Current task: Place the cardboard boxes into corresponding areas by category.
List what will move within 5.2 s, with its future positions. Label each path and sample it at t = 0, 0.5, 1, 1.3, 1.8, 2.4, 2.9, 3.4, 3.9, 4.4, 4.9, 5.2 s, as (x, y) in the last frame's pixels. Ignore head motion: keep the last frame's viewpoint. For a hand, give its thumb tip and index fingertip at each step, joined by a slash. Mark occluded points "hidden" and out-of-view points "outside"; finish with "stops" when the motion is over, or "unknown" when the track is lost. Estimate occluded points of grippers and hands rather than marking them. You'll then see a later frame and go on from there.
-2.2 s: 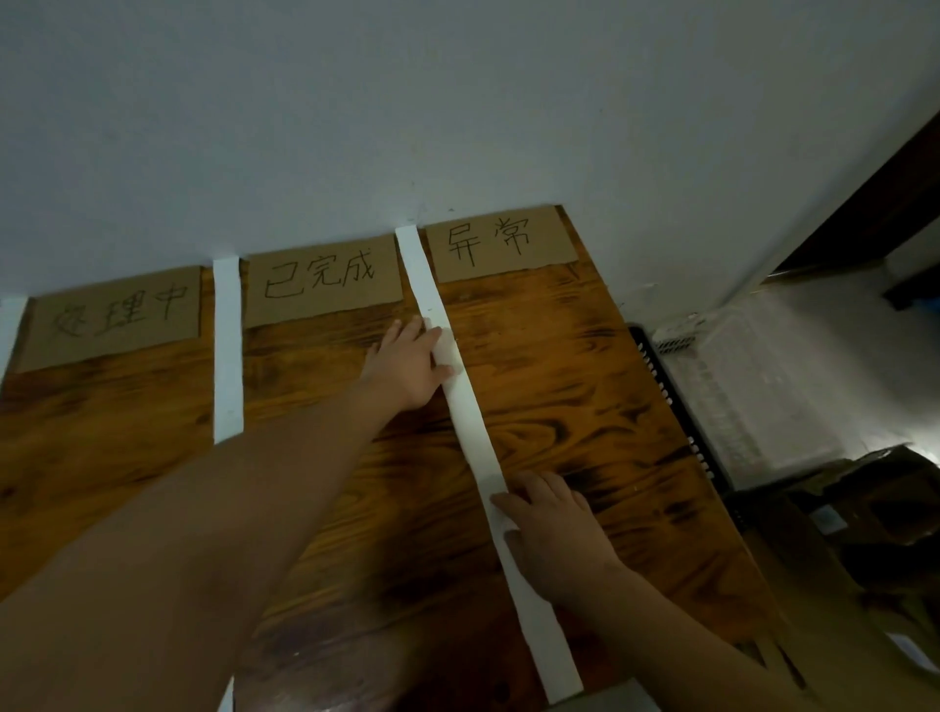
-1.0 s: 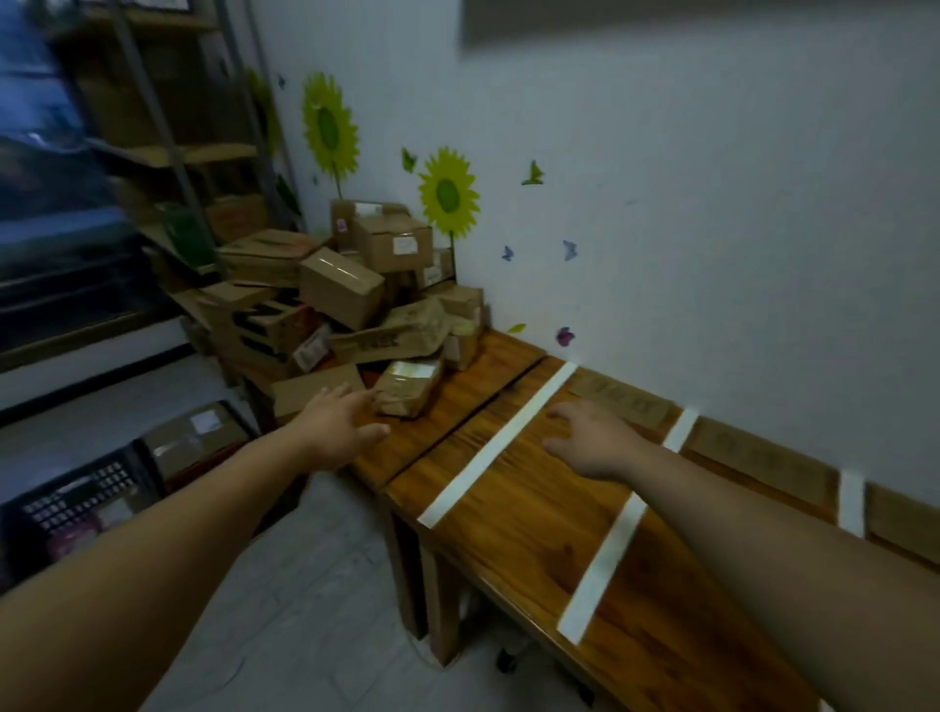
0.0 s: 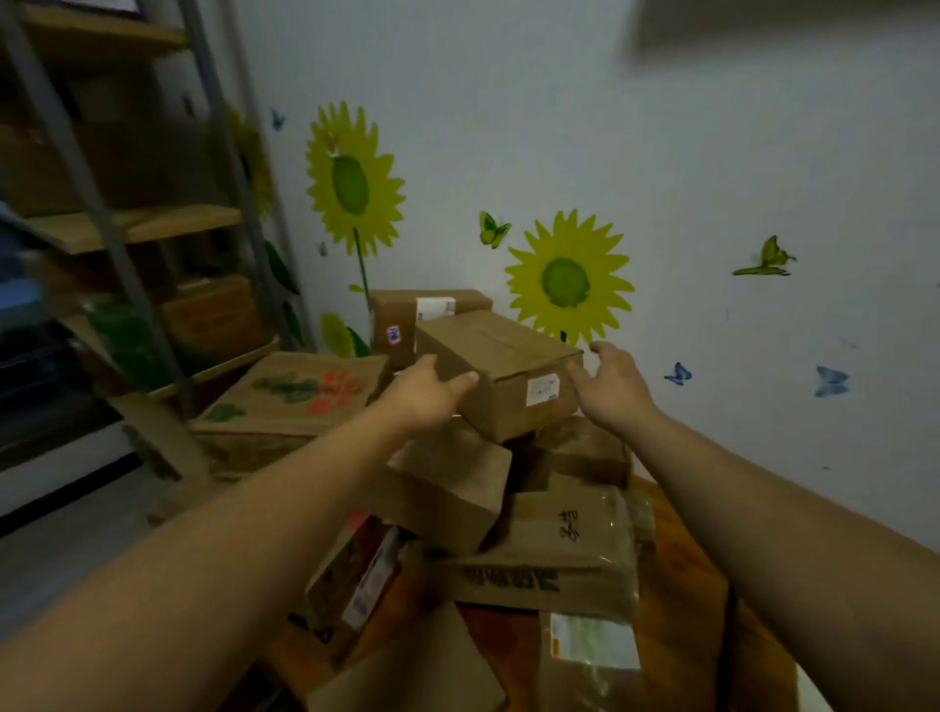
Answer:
large oblong box with shipping label and small sticker: (496, 371) (505, 367) (786, 475) outside outside outside outside outside outside outside stops
small box with white label and blue scribble: (445, 482) (445, 482) (445, 482) (445, 482) (445, 482) (445, 482) (445, 482) (445, 482) (445, 482) (445, 482) (438, 477) (489, 439)
left hand: (478, 369)/(440, 355) (483, 370)/(468, 368) (741, 489)/(693, 416) (933, 542)/outside outside outside outside outside outside (627, 547)/(591, 465) (400, 452)/(377, 431) (427, 396)/(411, 397)
right hand: (566, 361)/(591, 344) (533, 342)/(586, 337) outside outside unknown

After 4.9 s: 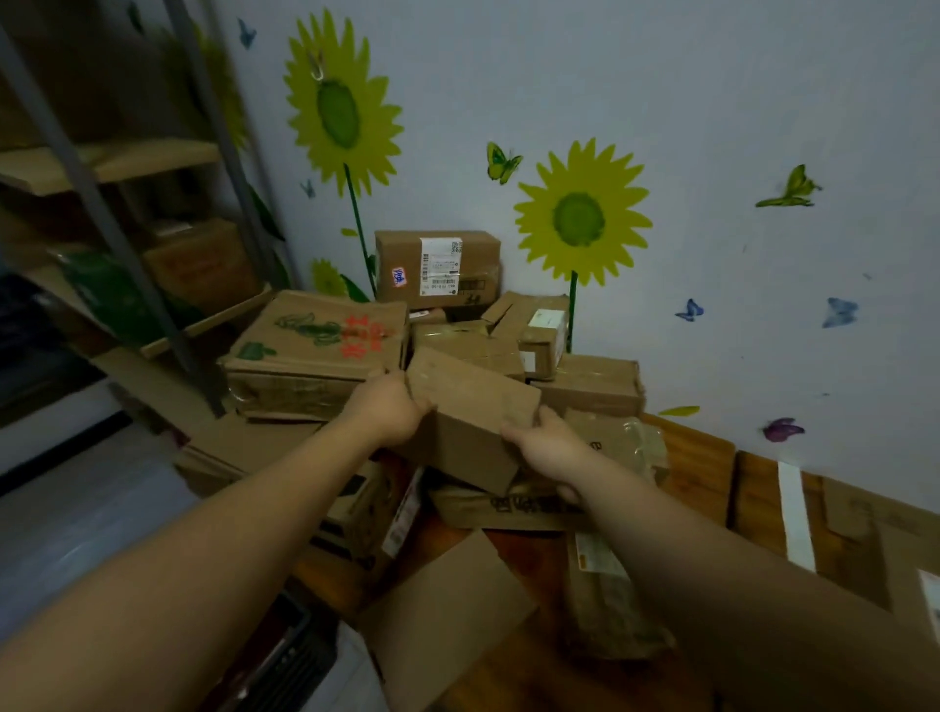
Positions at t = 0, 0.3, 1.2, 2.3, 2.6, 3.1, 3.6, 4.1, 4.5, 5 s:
small box with white label and blue scribble: (470, 415) (523, 375) outside outside outside outside stops
long taped box with black characters: (536, 482) (536, 482) (536, 482) (536, 482) (536, 482) (536, 482) (536, 482) (551, 476) (541, 478) (599, 448)
left hand: (436, 392)/(408, 373) (468, 334)/(446, 338) outside outside outside outside (660, 550)/(610, 470) (493, 470)/(456, 462) (467, 476)/(446, 484) (486, 452)/(467, 429)
right hand: (502, 421)/(514, 407) (564, 416)/(589, 368) outside outside outside outside (818, 540)/(811, 500) (614, 451)/(628, 445) (622, 467)/(638, 435) (730, 468)/(732, 417)

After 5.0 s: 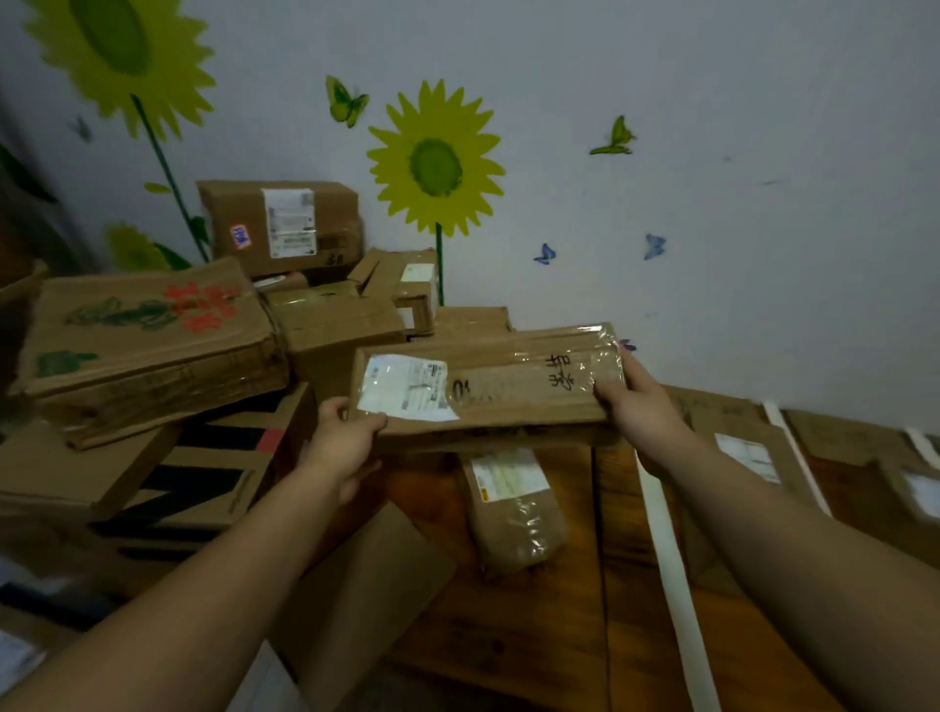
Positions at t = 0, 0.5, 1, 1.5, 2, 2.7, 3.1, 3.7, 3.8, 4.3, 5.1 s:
long taped box with black characters: (488, 388) (663, 368) outside outside outside outside outside outside outside outside outside
left hand: (381, 412)/(356, 393) (537, 385)/(495, 335) outside outside outside outside outside outside outside outside outside
right hand: (598, 380)/(595, 337) (896, 431)/(911, 364) outside outside outside outside outside outside outside outside outside/(927, 504)

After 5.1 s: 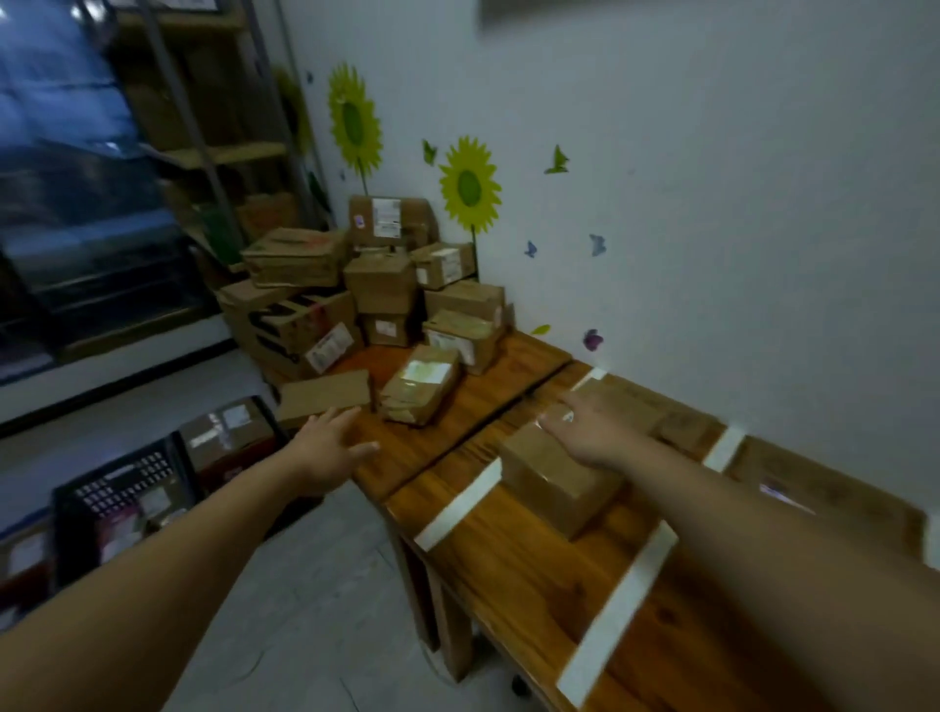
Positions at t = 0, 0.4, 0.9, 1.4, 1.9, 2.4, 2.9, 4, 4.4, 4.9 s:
crumpled taped parcel with yellow-green label: (420, 385) (420, 385) (417, 380) (409, 385) (443, 309) (547, 361) (727, 502) (768, 630) (755, 619) (755, 619)
left hand: (381, 439)/(355, 403) (366, 369)/(351, 354) (402, 377)/(407, 378) (387, 395)/(397, 384) (407, 349)/(405, 304) (492, 380)/(512, 333) (644, 473)/(694, 445) (707, 594)/(697, 552) (656, 503)/(649, 455) (314, 376)/(318, 349)
right hand: (536, 412)/(556, 393) (435, 369)/(456, 365) (417, 387)/(428, 387) (414, 393)/(421, 386) (435, 352)/(456, 309) (522, 397)/(563, 368) (787, 520)/outside (845, 711)/outside (755, 555)/(793, 548) (392, 377)/(425, 376)

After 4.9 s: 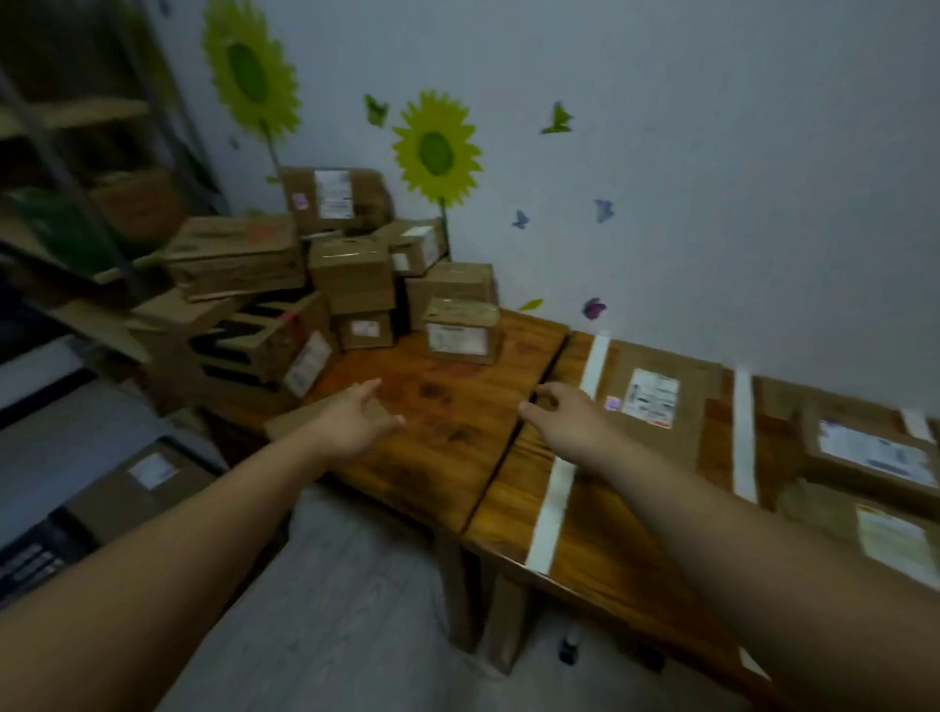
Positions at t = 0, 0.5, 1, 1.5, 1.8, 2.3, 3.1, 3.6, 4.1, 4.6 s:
flat mailer box with white label: (301, 417) (301, 417) (333, 425) (392, 327) (450, 305) (598, 334) (634, 555) (618, 546) (629, 545) (629, 545)
left hand: (408, 414)/(380, 375) (239, 435)/(215, 421) (304, 429)/(278, 415) (335, 325)/(340, 302) (387, 274)/(396, 270) (511, 315)/(514, 293) (570, 540)/(581, 516) (566, 548)/(565, 516) (499, 445)/(485, 411) (233, 322)/(228, 297)
right hand: (518, 395)/(535, 384) (352, 393)/(375, 380) (364, 403)/(379, 391) (409, 328)/(441, 319) (498, 304)/(497, 299) (667, 359)/(706, 329) (707, 596)/(719, 586) (664, 584)/(675, 574) (613, 473)/(632, 451) (352, 338)/(385, 320)

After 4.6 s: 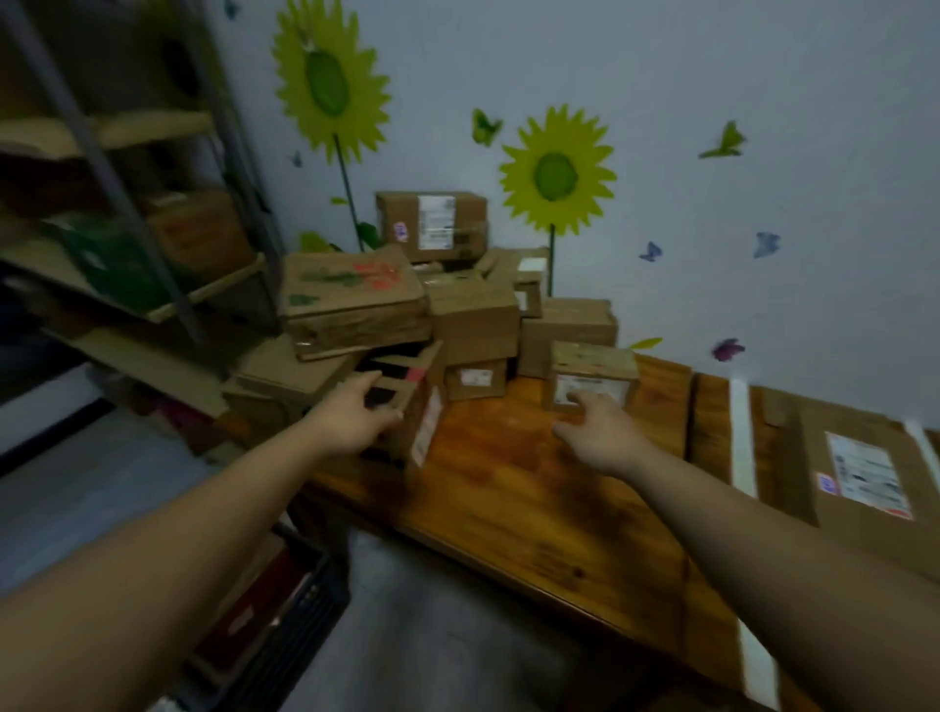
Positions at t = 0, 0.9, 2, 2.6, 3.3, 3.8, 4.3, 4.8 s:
square box with red and green print: (352, 298) (335, 215) (772, 412) outside outside outside outside outside
left hand: (406, 406)/(382, 367) (296, 258)/(276, 236) (628, 390)/(626, 358) (878, 500)/(900, 428) outside outside outside outside
right hand: (546, 420)/(568, 390) (389, 249)/(414, 234) outside outside outside outside outside outside

